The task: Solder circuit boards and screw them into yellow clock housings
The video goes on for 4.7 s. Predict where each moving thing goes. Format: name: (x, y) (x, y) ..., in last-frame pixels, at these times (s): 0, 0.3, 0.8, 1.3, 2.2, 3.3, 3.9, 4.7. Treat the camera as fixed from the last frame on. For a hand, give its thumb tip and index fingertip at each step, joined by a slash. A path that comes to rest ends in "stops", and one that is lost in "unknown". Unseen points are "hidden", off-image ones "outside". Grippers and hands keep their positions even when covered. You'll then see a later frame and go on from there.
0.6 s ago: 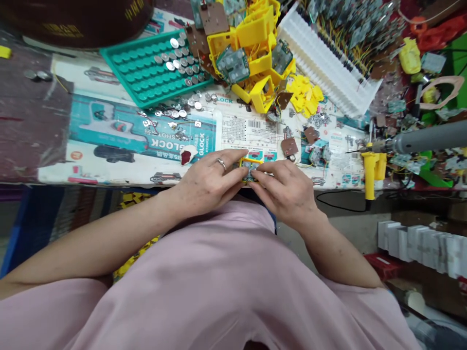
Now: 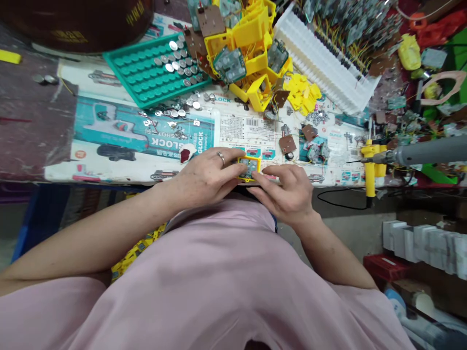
small green and brown circuit board: (250, 168) (249, 168) (250, 169) (249, 169) (248, 170) (256, 186) (246, 141) (257, 147)
left hand: (238, 178)/(245, 170) (238, 178)/(245, 168) (240, 177)/(245, 168) (239, 176)/(244, 169) (239, 177)/(245, 168) (240, 176)/(259, 157) (242, 178)/(247, 140) (244, 178)/(252, 144)
right hand: (253, 186)/(250, 173) (254, 181)/(252, 178) (243, 180)/(244, 178) (257, 174)/(252, 165) (267, 164)/(250, 162) (265, 189)/(267, 189) (268, 144)/(268, 125) (254, 154)/(259, 160)

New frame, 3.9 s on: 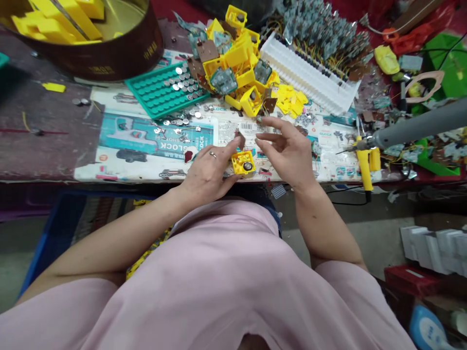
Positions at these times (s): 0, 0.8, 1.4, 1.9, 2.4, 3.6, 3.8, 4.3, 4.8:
yellow soldering iron: (363, 158) (363, 158) (363, 158) (363, 158) (363, 158) (363, 158) (363, 158) (380, 175) (374, 185)
small green and brown circuit board: (240, 140) (250, 144) (260, 149) (265, 149) hidden hidden hidden hidden hidden
round black buzzer: (247, 166) (247, 161) (262, 156) hidden hidden hidden hidden hidden hidden
left hand: (239, 175)/(239, 137) (241, 174)/(243, 139) (242, 171)/(248, 137) (262, 149)/(259, 152) (260, 147)/(254, 153) (258, 146)/(251, 150) (256, 150)/(252, 151) (260, 148)/(253, 150) (373, 215)/(370, 196)
right hand: (260, 141)/(258, 125) (246, 148)/(254, 158) (261, 141)/(263, 149) (266, 153)/(266, 143) (293, 138)/(283, 136) unknown

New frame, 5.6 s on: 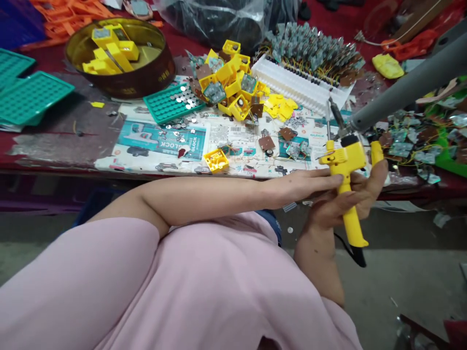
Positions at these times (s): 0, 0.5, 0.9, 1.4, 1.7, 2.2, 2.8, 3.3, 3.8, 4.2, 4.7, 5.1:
yellow soldering iron: (344, 175) (376, 172) (284, 171) (266, 167) (263, 167) (362, 206) (384, 230) (366, 213) (362, 189) (311, 155) (275, 129) (275, 110)
small green and brown circuit board: (266, 143) (266, 143) (266, 143) (266, 143) (266, 143) (266, 143) (266, 141) (267, 138) (255, 128) stops
round black buzzer: (269, 153) (269, 153) (269, 153) (269, 153) (269, 153) (269, 153) (262, 137) (255, 120) (266, 154) (243, 127) (221, 121) (229, 114)
left hand: (339, 184)/(344, 192) (236, 152)/(231, 154) (237, 145)/(235, 148) (237, 146)/(235, 149) (235, 145)/(233, 148) (246, 140)/(246, 137) (266, 155)/(259, 156) (265, 113)/(271, 122) (260, 155)/(268, 154) (239, 124)/(242, 123) (216, 112)/(214, 115) (224, 114)/(220, 116)
right hand: (350, 197)/(383, 163) (433, 186)/(374, 159) (277, 187)/(289, 173) (261, 180)/(269, 180) (258, 183)/(264, 181) (374, 214)/(373, 203) (408, 247)/(395, 230) (379, 221)/(373, 209) (347, 205)/(373, 185) (285, 174)/(284, 160) (264, 144)/(258, 140) (252, 135)/(256, 122)

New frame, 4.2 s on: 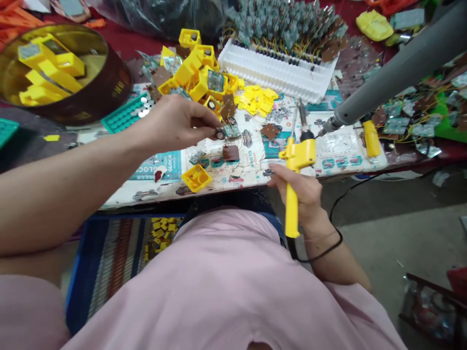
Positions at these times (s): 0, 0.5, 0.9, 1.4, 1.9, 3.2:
yellow soldering iron: (296, 162) (256, 132) (253, 111) (283, 111) (274, 108) (285, 108)
small green and brown circuit board: (231, 130) (231, 130) (232, 130) (267, 135) hidden hidden
round black buzzer: (220, 134) (194, 132) (201, 123) (198, 130) (201, 138) (227, 140)
small green and brown circuit board: (231, 153) (231, 153) (231, 153) (231, 153) (249, 147) (257, 140)
left hand: (214, 133)/(218, 129) (185, 124)/(185, 126) (194, 125)/(192, 127) (189, 132)/(190, 133) (192, 138)/(195, 140) (229, 148)/(232, 149)
right hand: (273, 182)/(269, 167) (247, 148)/(240, 144) (232, 141)/(234, 125) (254, 142)/(256, 126) (248, 135)/(247, 120) (271, 134)/(263, 120)

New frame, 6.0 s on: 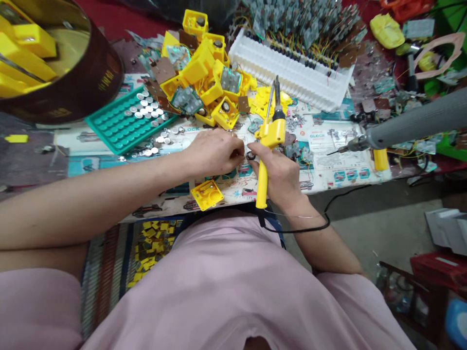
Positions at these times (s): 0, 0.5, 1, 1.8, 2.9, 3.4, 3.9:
yellow soldering iron: (269, 143) (271, 138) (329, 207) (285, 203) (293, 202) (285, 204) (292, 200)
left hand: (238, 156)/(236, 155) (246, 162)/(244, 164) (245, 164)/(239, 167) (244, 163)/(239, 166) (243, 161)/(241, 162) (242, 162)/(246, 160) (242, 164)/(241, 163)
right hand: (254, 160)/(248, 146) (255, 158)/(248, 144) (315, 227)/(338, 185) (281, 216)/(284, 214) (286, 211)/(295, 195) (278, 212)/(284, 205) (285, 214)/(292, 203)

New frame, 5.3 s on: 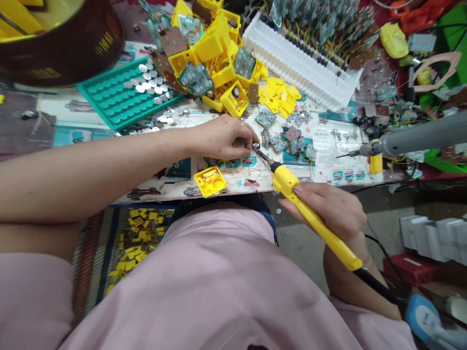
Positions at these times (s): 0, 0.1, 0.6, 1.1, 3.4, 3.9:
left hand: (247, 153)/(248, 153) (248, 153)/(248, 153) (245, 153)/(248, 151) (245, 152)/(248, 150) (240, 146)/(237, 147) (243, 148)/(240, 150)

